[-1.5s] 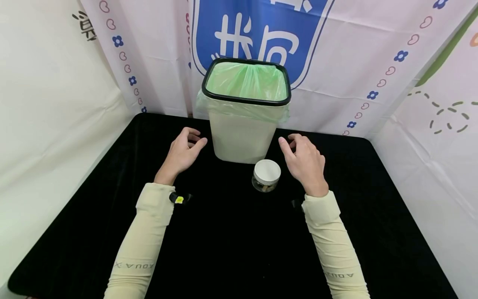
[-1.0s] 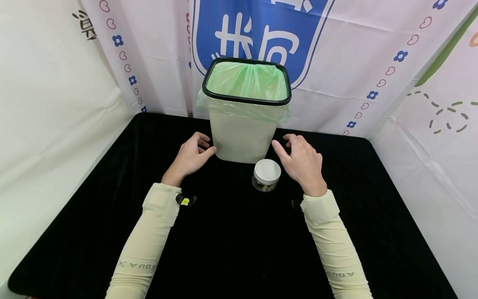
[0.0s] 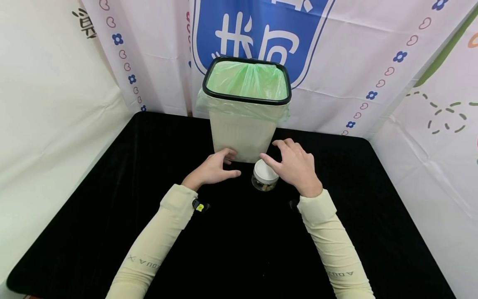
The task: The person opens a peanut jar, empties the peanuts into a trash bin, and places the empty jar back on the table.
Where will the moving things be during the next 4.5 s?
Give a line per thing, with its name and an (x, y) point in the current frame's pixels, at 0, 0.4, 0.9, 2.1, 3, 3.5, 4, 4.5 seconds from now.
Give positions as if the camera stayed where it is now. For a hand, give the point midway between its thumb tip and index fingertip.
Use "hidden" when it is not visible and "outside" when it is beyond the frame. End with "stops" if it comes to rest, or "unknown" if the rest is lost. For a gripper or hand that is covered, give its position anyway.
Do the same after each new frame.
left hand: (232, 162) (238, 166) (247, 170) (258, 175) (265, 172) stops
right hand: (261, 150) (258, 153) (256, 156) (252, 162) (250, 166) (250, 165) (250, 165) (246, 163)

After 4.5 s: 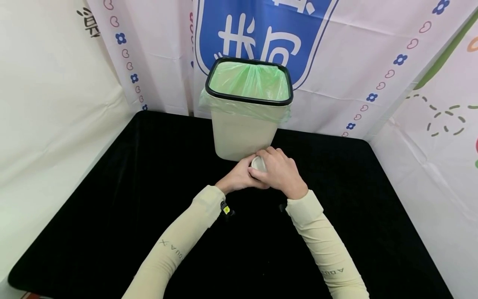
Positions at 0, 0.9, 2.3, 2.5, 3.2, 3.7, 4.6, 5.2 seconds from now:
clear peanut jar: (261, 174) (252, 169) (241, 165) (240, 164) (239, 161) stops
white round jar lid: (261, 165) (251, 161) (240, 156) (241, 155) (238, 150) (235, 149) stops
left hand: (263, 170) (252, 166) (243, 164) (243, 161) (242, 154) (240, 156) stops
right hand: (247, 163) (237, 158) (227, 153) (229, 152) (228, 147) (225, 146) (220, 145) (217, 146)

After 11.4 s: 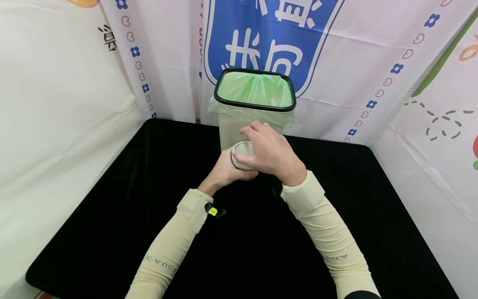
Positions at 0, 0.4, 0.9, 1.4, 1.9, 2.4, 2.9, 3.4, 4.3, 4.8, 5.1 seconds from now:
right hand: (231, 145) (233, 149) (231, 150) (229, 151) (227, 153) (227, 154) (227, 141) (231, 149) (229, 152) (228, 153) (225, 150)

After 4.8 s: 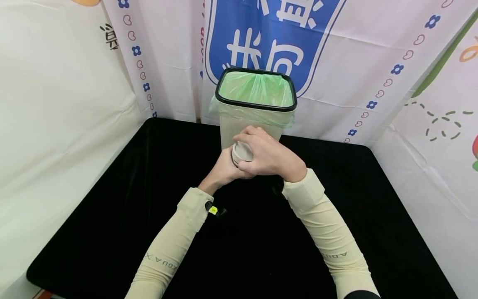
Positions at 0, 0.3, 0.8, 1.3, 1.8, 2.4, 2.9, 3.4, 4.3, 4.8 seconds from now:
white round jar lid: (244, 152) (244, 150) (243, 149) (243, 150) (243, 149) (244, 146) (248, 143) (254, 143) (275, 143) (290, 146)
right hand: (229, 152) (226, 149) (229, 148) (229, 149) (228, 148) (228, 146) (232, 142) (237, 143) (259, 142) (275, 144)

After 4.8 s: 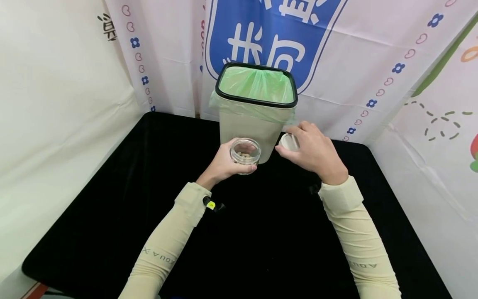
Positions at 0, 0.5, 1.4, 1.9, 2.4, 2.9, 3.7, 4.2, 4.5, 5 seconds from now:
white round jar lid: (291, 144) (295, 154) (288, 164) (288, 163) (286, 168) stops
right hand: (275, 141) (281, 152) (275, 162) (276, 162) (274, 167) stops

